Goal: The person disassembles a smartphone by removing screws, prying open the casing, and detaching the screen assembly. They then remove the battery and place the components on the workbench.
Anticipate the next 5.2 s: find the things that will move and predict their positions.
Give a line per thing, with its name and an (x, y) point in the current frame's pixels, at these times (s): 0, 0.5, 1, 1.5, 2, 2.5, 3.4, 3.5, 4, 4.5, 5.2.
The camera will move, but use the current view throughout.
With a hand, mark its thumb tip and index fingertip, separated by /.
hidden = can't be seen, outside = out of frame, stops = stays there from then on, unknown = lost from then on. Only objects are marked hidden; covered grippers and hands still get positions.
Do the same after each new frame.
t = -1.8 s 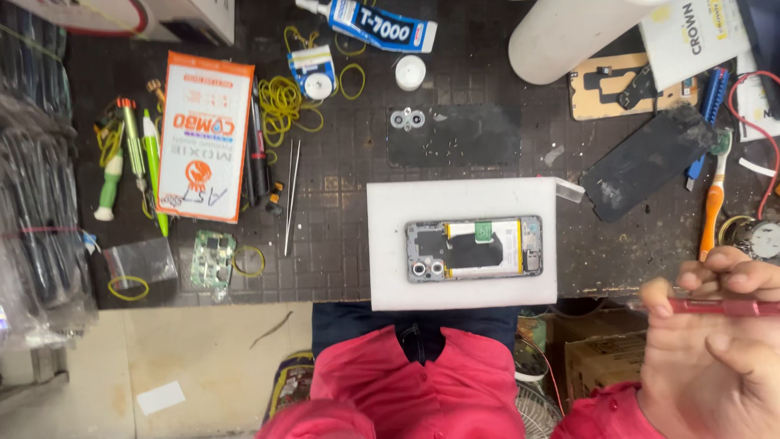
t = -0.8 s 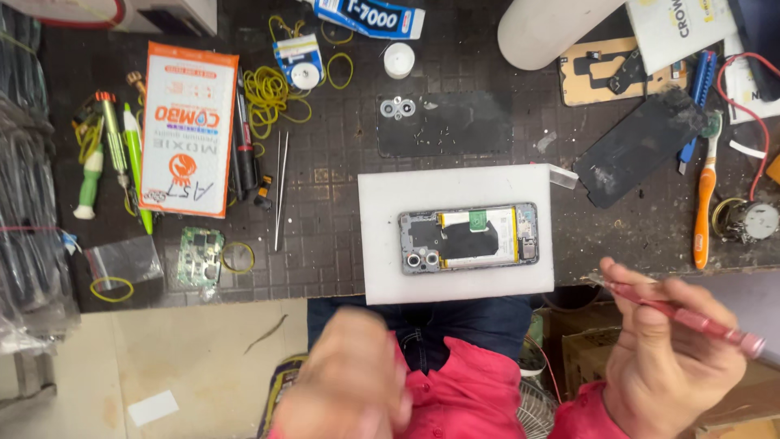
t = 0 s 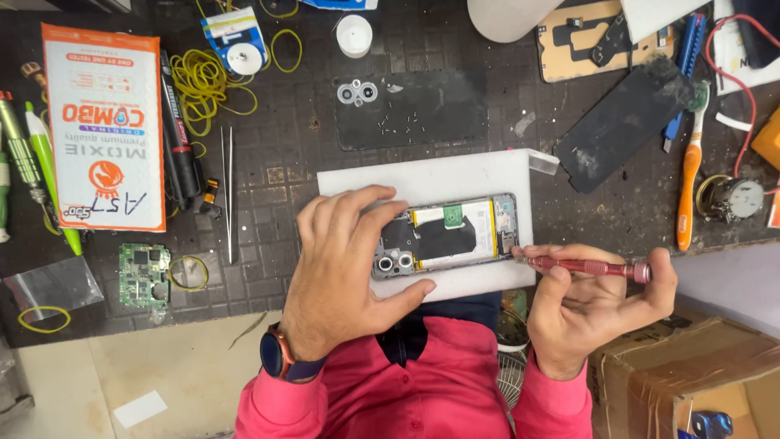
red precision screwdriver: (583, 266) (582, 271) (574, 282) (565, 291) (561, 282) (599, 264) (614, 261) (620, 250) (585, 229) (549, 222) (560, 217)
left hand: (428, 288)/(397, 205) (427, 287)/(400, 210) (429, 286)/(402, 212) (429, 288)/(403, 214) (429, 286)/(404, 211) (435, 264)/(414, 214) (506, 274)/(503, 262) (495, 247)/(491, 235) (449, 145)/(440, 110) (443, 211)/(438, 186) (368, 212)/(389, 205)
right hand: (558, 262)/(656, 262) (557, 261)/(649, 268) (546, 268)/(631, 282) (540, 273)/(604, 301) (529, 268)/(602, 286) (566, 264)/(665, 266) (573, 253)/(686, 253) (574, 236)/(686, 250) (555, 219)/(649, 234) (528, 222)/(591, 223) (545, 216)/(614, 222)

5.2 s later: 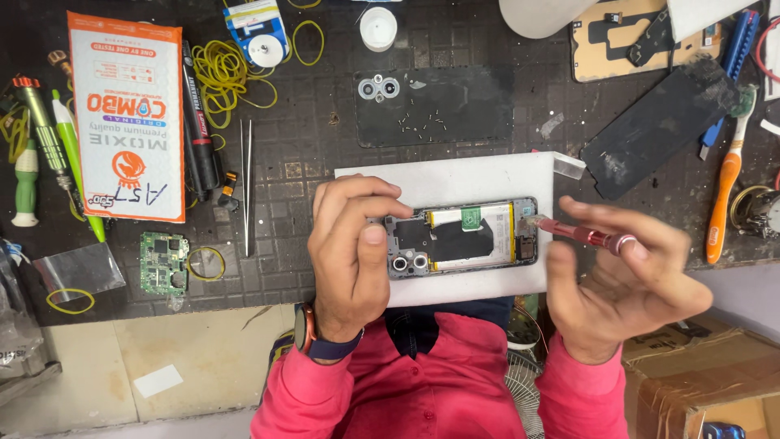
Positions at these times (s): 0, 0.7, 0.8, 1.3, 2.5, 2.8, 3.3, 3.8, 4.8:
red precision screwdriver: (580, 233) (580, 232) (585, 235) (588, 231) (612, 244) (612, 244) (615, 230) (590, 218) (624, 196)
left hand: (377, 223)/(400, 211) (357, 228)/(392, 215) (356, 229)/(392, 215) (357, 233)/(393, 216) (464, 255)/(448, 222) (499, 250)/(491, 237) (474, 218)/(465, 208) (492, 220)/(481, 215) (396, 138)/(412, 112)
right hand: (564, 230)/(639, 246) (568, 228)/(650, 245) (563, 227)/(651, 245) (574, 225)/(640, 242) (577, 245)/(685, 232) (575, 244)/(681, 234) (586, 226)/(685, 214) (577, 209)/(659, 194) (654, 199)/(666, 187)

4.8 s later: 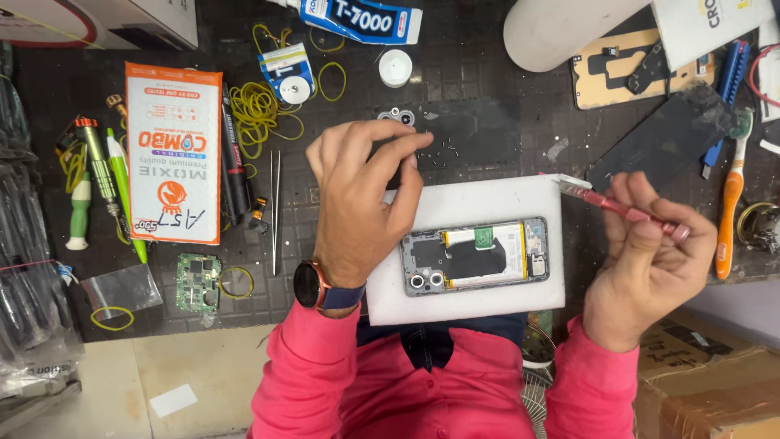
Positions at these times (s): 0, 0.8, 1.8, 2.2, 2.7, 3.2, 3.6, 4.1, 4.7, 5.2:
red precision screwdriver: (623, 210) (600, 171) stops
smartphone with back cover off: (474, 256) (474, 256) (469, 259) (469, 259) (469, 276) (485, 278) (527, 262) (455, 282) (461, 268) (464, 280)
left hand: (411, 160)/(425, 137) (398, 163)/(409, 153) (403, 167)/(412, 160) (404, 168)/(413, 160) (403, 167)/(412, 159) (401, 172)/(409, 164) (396, 197)/(388, 155) (460, 243)/(465, 229) (436, 219)/(454, 221) (446, 234)/(454, 231)
right hand: (651, 212)/(663, 201) (609, 201)/(621, 204) (492, 300)/(496, 225) (492, 299)/(495, 211) (493, 298)/(499, 246) (513, 303)/(533, 266) (503, 300)/(533, 265) (551, 288)/(524, 264) (573, 207)/(579, 193) (575, 205)/(587, 189)

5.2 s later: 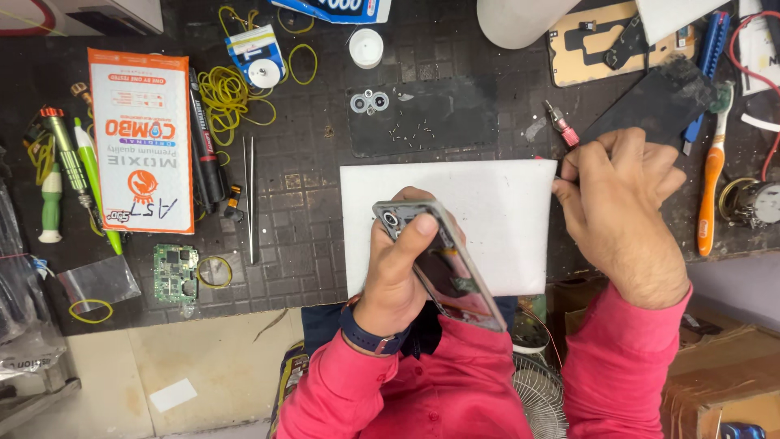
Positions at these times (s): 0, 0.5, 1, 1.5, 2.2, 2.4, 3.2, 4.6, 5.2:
smartphone with back cover off: (444, 265) (446, 265) (444, 261) (443, 261) (443, 259) (443, 258) (445, 281) (382, 238) (391, 233)
small metal razor blade: hidden (555, 224) (478, 233) (473, 234) (469, 235) hidden hidden hidden (530, 240)
left hand: (426, 219)/(436, 217) (426, 230)/(450, 235) (441, 238)/(453, 235) (438, 238)/(448, 232) (450, 236)/(457, 238) (453, 230)/(457, 235) (440, 212)/(442, 179) (392, 257)/(384, 228) (435, 255)/(389, 227)
right hand: (560, 189)/(572, 172) (555, 213)/(558, 207) (485, 236)/(493, 210) (480, 237)/(489, 214) (483, 237)/(494, 220) (476, 229)/(487, 222) (499, 244)/(527, 267) (440, 296)/(479, 251) (504, 241)/(492, 217)

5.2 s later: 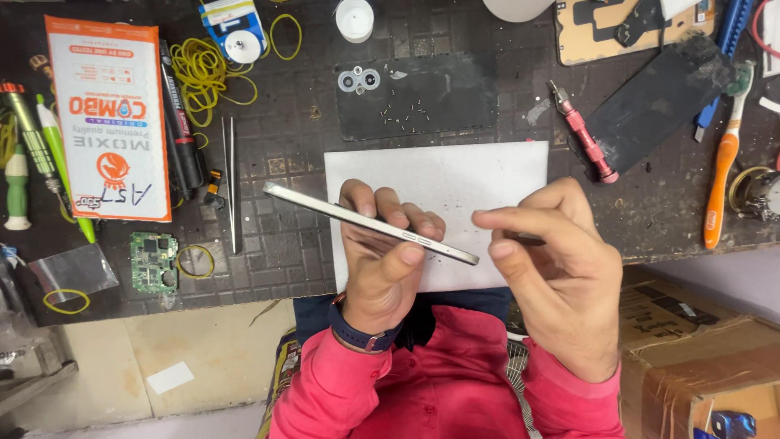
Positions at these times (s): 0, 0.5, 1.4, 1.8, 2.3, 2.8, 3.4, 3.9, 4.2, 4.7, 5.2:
small metal razor blade: (522, 237) (484, 259) (466, 255) (466, 250) (466, 245) (467, 240) hidden hidden hidden hidden hidden
left hand: (418, 250)/(369, 218) (420, 257)/(367, 222) (426, 258)/(369, 222) (426, 253)/(367, 219) (429, 246)/(369, 219) (427, 240)/(371, 216) (432, 247)/(373, 219) (433, 246)/(373, 218) (432, 248)/(372, 219) (439, 245)/(375, 220) (436, 237)/(373, 218)
right hand: (493, 236)/(481, 209) (490, 260)/(497, 239) (480, 257)/(478, 233) (473, 250)/(473, 231) (473, 245)/(481, 237) (475, 231)/(485, 240) (481, 231)/(485, 221) (484, 231)/(474, 214) (486, 233)/(471, 218) (488, 233)/(472, 217) (476, 221)/(479, 215)

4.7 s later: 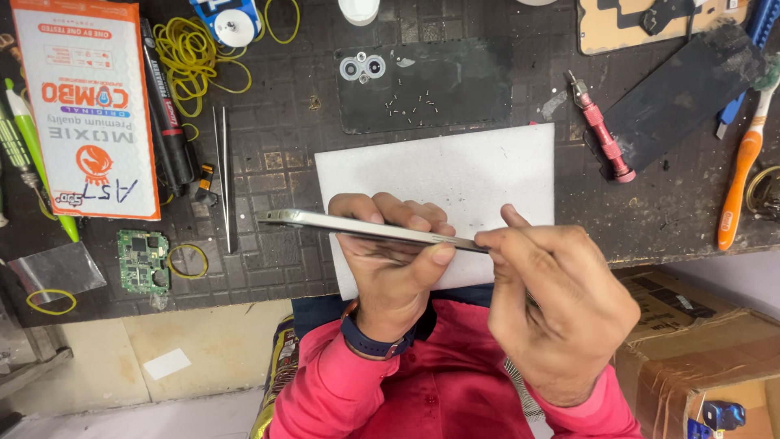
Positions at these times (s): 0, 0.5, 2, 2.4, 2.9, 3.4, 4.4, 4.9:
smartphone with back cover off: (373, 232) (371, 229) (375, 216) (400, 185) (416, 182) (422, 184) (427, 188) (427, 190)
left hand: (450, 251)/(382, 221) (447, 242)/(380, 219) (435, 237)/(387, 204) (442, 212)/(408, 154) (457, 201)/(423, 146) (462, 202)/(429, 147) (465, 209)/(436, 157) (465, 208)/(436, 156)
right hand: (504, 242)/(490, 225) (492, 228)/(498, 224) (496, 261)/(510, 215) (489, 263)/(489, 223) (489, 258)/(485, 242) (484, 260)/(474, 251) (473, 270)/(480, 268) (480, 268)/(487, 270)

